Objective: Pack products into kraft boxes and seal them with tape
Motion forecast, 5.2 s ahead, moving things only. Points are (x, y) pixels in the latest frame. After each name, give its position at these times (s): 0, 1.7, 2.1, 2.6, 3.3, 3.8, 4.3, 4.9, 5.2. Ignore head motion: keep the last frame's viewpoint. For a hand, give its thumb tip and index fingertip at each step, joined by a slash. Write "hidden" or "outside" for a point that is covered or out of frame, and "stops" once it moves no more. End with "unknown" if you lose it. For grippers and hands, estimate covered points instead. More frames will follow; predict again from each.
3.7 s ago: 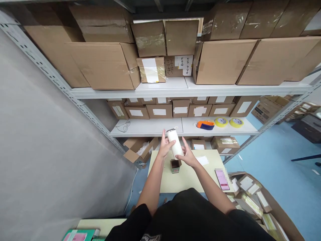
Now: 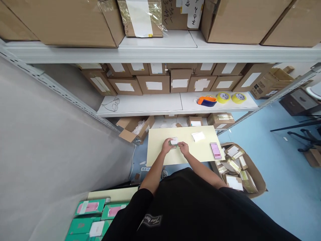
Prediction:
small green and white product box: (174, 143) (154, 134) stops
orange and blue tape dispenser: (207, 101) (207, 101) (207, 101) (207, 101) (200, 103) (190, 126) (196, 138) (203, 151) (207, 155)
left hand: (173, 147)/(173, 141) (152, 135)/(150, 133) (171, 132)/(172, 130) (194, 125)/(194, 122) (183, 136)/(181, 134) (173, 136)/(173, 134) (173, 146)/(173, 145) (181, 154)/(180, 151) (176, 162)/(175, 157)

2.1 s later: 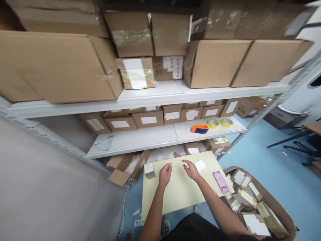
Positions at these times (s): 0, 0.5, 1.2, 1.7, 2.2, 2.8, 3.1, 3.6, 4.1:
orange and blue tape dispenser: (200, 129) (200, 129) (194, 132) (189, 157) (197, 170) (207, 185) (214, 188) stops
left hand: (171, 167)/(171, 164) (193, 156)/(193, 152) (185, 171)/(181, 168) (174, 172)/(173, 169) (175, 185)/(175, 182) (185, 195)/(184, 191) (182, 209)/(179, 201) outside unknown
right hand: (184, 165)/(181, 160) (206, 139)/(202, 132) (197, 135)/(196, 132) (194, 163)/(192, 160) unknown

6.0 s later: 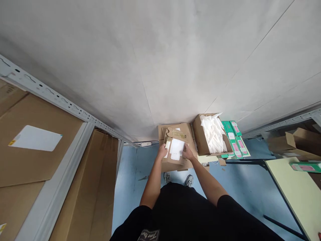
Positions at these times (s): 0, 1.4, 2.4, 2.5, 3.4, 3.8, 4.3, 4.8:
kraft box with white labels: (175, 146) (279, 153) outside outside outside outside outside outside
left hand: (168, 149)/(168, 147) (244, 153)/(241, 133) (316, 177)/(319, 170) (319, 180)/outside (315, 182)/(309, 171) outside outside outside

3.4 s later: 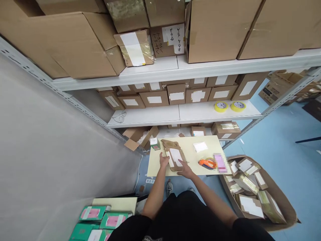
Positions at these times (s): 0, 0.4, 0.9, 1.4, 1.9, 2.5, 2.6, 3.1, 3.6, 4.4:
kraft box with white labels: (174, 155) (177, 148) (180, 152) (176, 150) (177, 149) (177, 149) (177, 150) (177, 150) (177, 150) (177, 155)
left hand: (169, 157)/(163, 152) (172, 146)/(167, 140) (170, 145)/(170, 139) (169, 151)/(168, 144) (167, 156)/(169, 155) (168, 154)/(170, 151) (168, 154)/(169, 150) (170, 153)/(167, 141) (170, 152)/(170, 148) (168, 156)/(169, 151)
right hand: (178, 173)/(177, 160) (185, 161)/(184, 156) (190, 161)/(194, 155) (186, 147)/(187, 147) (185, 142)/(187, 146) (185, 148)/(187, 149) (186, 147)/(187, 149) (185, 154)/(187, 149) (185, 154)/(189, 148) (185, 160)/(189, 152)

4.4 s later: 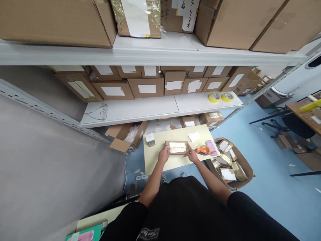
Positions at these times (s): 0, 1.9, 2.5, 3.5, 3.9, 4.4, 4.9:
orange and blue tape dispenser: (203, 150) (203, 149) (198, 144) (190, 146) (192, 143) (196, 144) (199, 146)
kraft box with white labels: (177, 149) (179, 148) (180, 149) (182, 153) stops
left hand: (169, 151)/(169, 146) (171, 149)/(169, 145) (173, 150)/(171, 145) (188, 141)/(185, 142) (188, 138)/(186, 140) (187, 136)/(186, 140) (174, 132)/(172, 132)
right hand: (185, 152)/(188, 143) (201, 154)/(202, 149) (197, 149)/(198, 144) (189, 152)/(190, 147) (191, 149)/(192, 146) (195, 149)/(195, 147) (198, 152)/(196, 145)

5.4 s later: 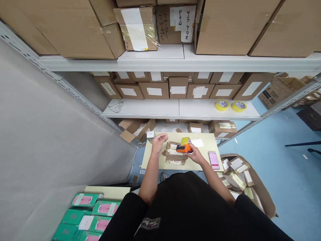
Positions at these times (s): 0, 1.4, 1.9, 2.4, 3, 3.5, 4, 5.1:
orange and blue tape dispenser: (184, 147) (155, 147) (153, 147) (163, 145) (183, 146) (184, 146) (183, 145) (182, 143)
left hand: (168, 136)/(166, 135) (144, 153)/(143, 153) (144, 156)/(141, 155) (154, 138)/(156, 144) (180, 143)/(178, 144) (182, 141)/(180, 142) (181, 139)/(180, 140) (178, 137)/(173, 139)
right hand: (183, 154)/(184, 148) (154, 153)/(156, 147) (150, 154)/(154, 148) (161, 150)/(164, 149) (183, 150)/(184, 149) (185, 151)/(186, 150) (183, 150)/(184, 148) (181, 150)/(182, 147)

